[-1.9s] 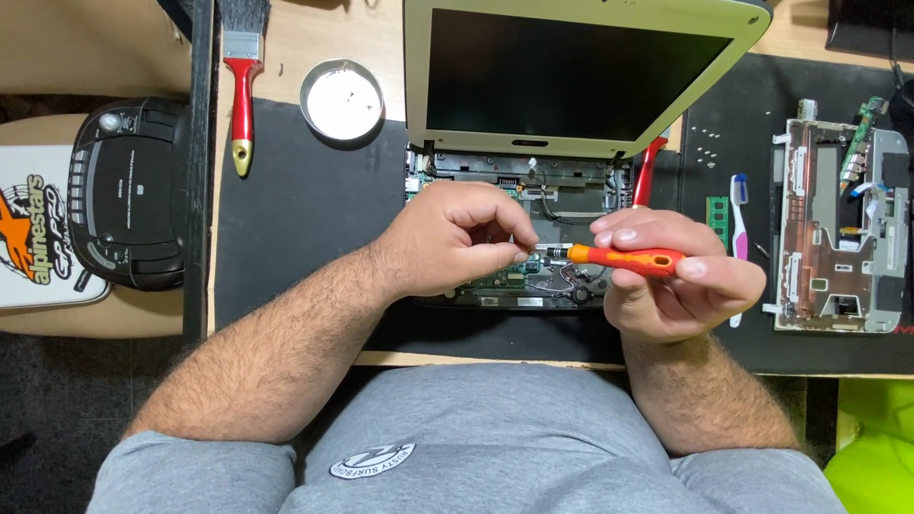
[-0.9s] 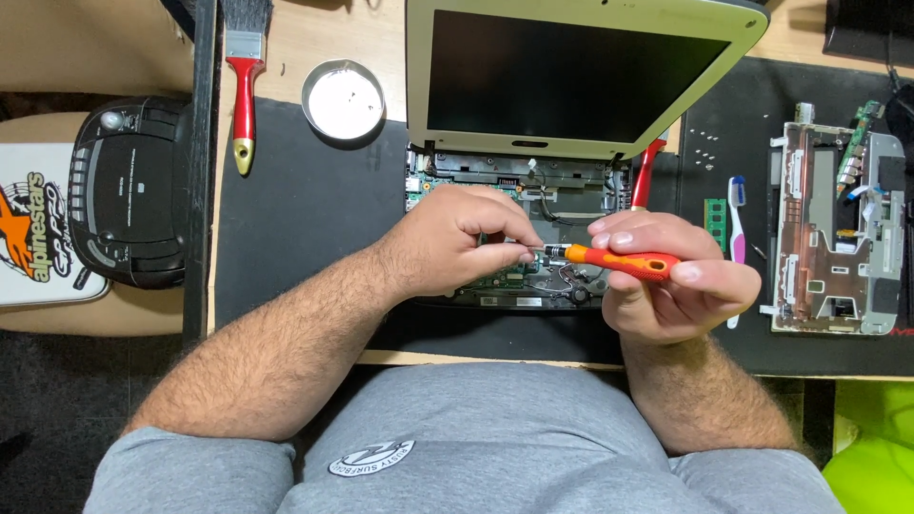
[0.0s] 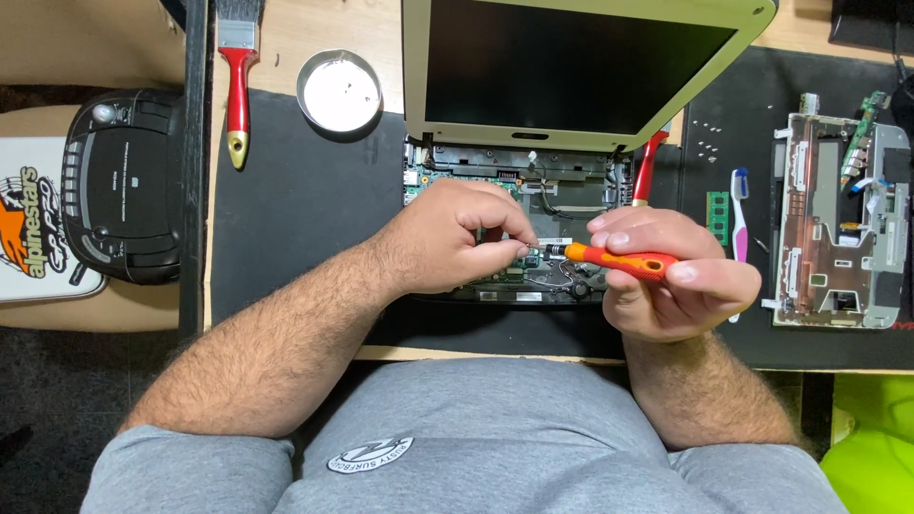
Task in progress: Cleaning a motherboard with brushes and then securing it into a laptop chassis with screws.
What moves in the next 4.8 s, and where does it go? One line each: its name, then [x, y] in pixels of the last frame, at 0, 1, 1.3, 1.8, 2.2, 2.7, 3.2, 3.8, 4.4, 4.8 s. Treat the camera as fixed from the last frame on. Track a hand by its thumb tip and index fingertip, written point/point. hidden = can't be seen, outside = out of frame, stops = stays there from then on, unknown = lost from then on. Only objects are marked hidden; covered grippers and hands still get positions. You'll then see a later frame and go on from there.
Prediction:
orange and red screwdriver: [607, 258] [524, 278] [462, 274] [453, 276] [442, 281] [432, 286] [439, 277] [435, 273] [439, 276] [476, 291]
left hand: [524, 246]/[533, 248] [464, 200]/[473, 191] [422, 219]/[423, 223] [406, 219]/[415, 228] [414, 228]/[419, 230] [416, 232]/[419, 230] [414, 230]/[420, 231] [414, 232]/[417, 229] [419, 219]/[419, 225] [439, 228]/[437, 223]
right hand: [617, 281]/[680, 272] [525, 299]/[571, 275] [470, 283]/[478, 270] [470, 281]/[474, 269] [470, 288]/[459, 272] [449, 288]/[442, 287] [460, 291]/[471, 279] [438, 288]/[464, 277] [438, 286]/[446, 285] [468, 304]/[470, 306]

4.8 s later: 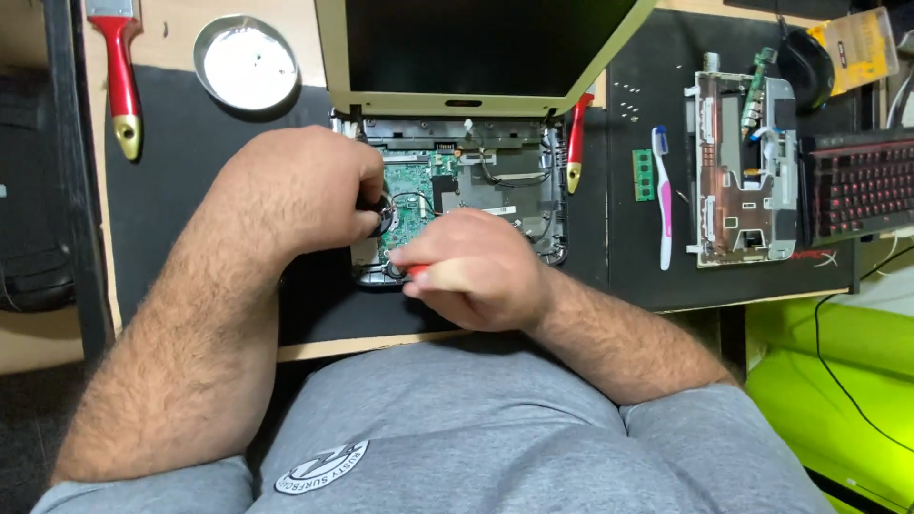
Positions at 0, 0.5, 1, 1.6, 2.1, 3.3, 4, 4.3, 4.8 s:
orange and red screwdriver: [416, 270] [618, 216] [593, 219] stops
left hand: [370, 213]/[366, 208] [402, 220]/[402, 199] [390, 174]/[379, 180] [372, 162]/[366, 165] [319, 154]/[317, 141] [314, 131]/[320, 106] [323, 140]/[321, 111] [324, 143]/[308, 112] [345, 151]/[344, 143]
right hand: [410, 285]/[411, 287] [613, 232]/[616, 251] [576, 244]/[580, 244] [575, 246]/[580, 243] [578, 250]/[583, 243] [387, 157]/[388, 147] [353, 148]/[359, 140] stops

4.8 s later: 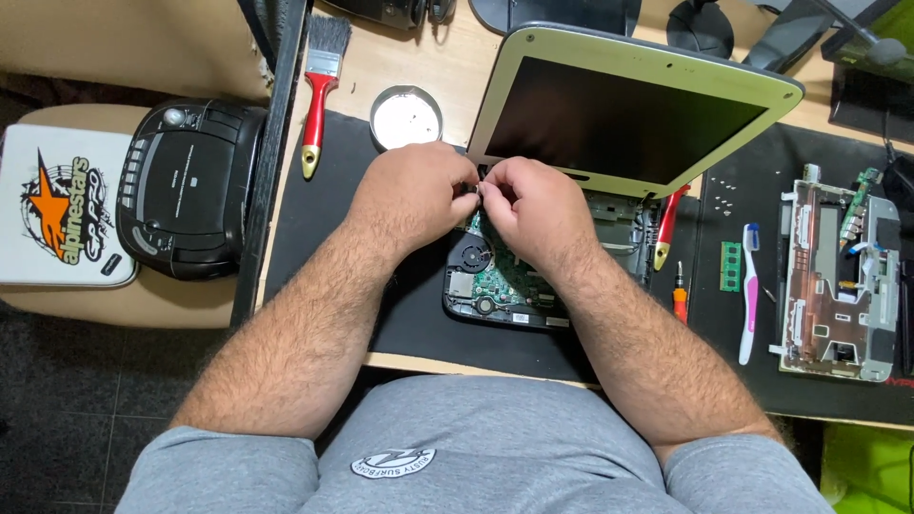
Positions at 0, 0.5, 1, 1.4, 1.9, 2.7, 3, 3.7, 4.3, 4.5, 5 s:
left hand: [477, 194]/[475, 187] [477, 196]/[471, 183] [466, 191]/[468, 184] [463, 189]/[465, 183] [461, 189]/[467, 181] [447, 185]/[460, 158] [443, 186]/[461, 168] [455, 184]/[459, 164] [462, 179]/[458, 165] [461, 176]/[459, 164] [457, 187]/[460, 167]

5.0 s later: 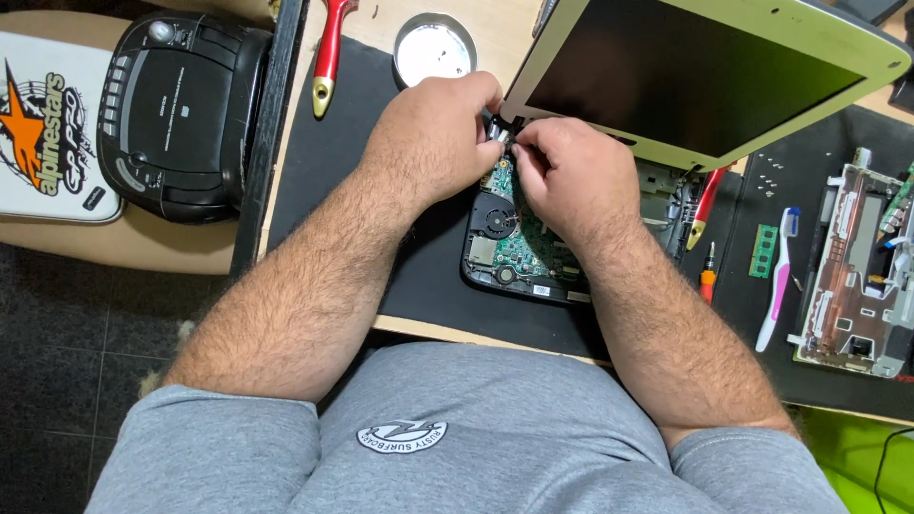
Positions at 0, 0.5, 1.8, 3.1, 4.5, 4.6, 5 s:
orange and red screwdriver: [707, 283] [707, 283] [707, 283] [707, 283] [715, 284] [736, 263] [625, 213]
left hand: [485, 144]/[490, 120] [490, 146]/[490, 119] [493, 145]/[492, 116] [503, 146]/[493, 118] [509, 146]/[492, 118] stops
right hand: [519, 153]/[520, 148] [509, 152]/[517, 145] [515, 149]/[519, 152] [553, 160]/[528, 139] [698, 306]/[723, 297] [729, 287]/[730, 282] [589, 212]/[583, 202]

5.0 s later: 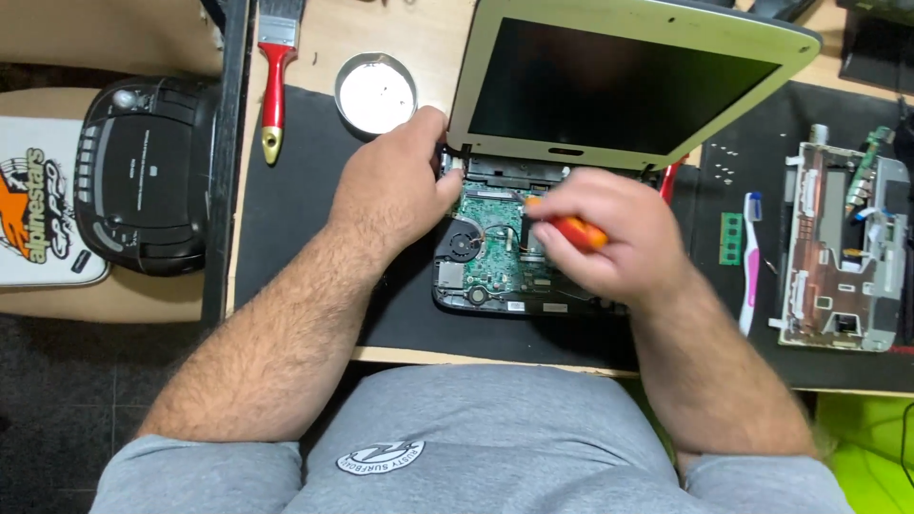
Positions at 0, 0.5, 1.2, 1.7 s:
orange and red screwdriver: [568, 226] [506, 188] stops
right hand: [534, 229]/[527, 220] [496, 195]/[489, 190] stops

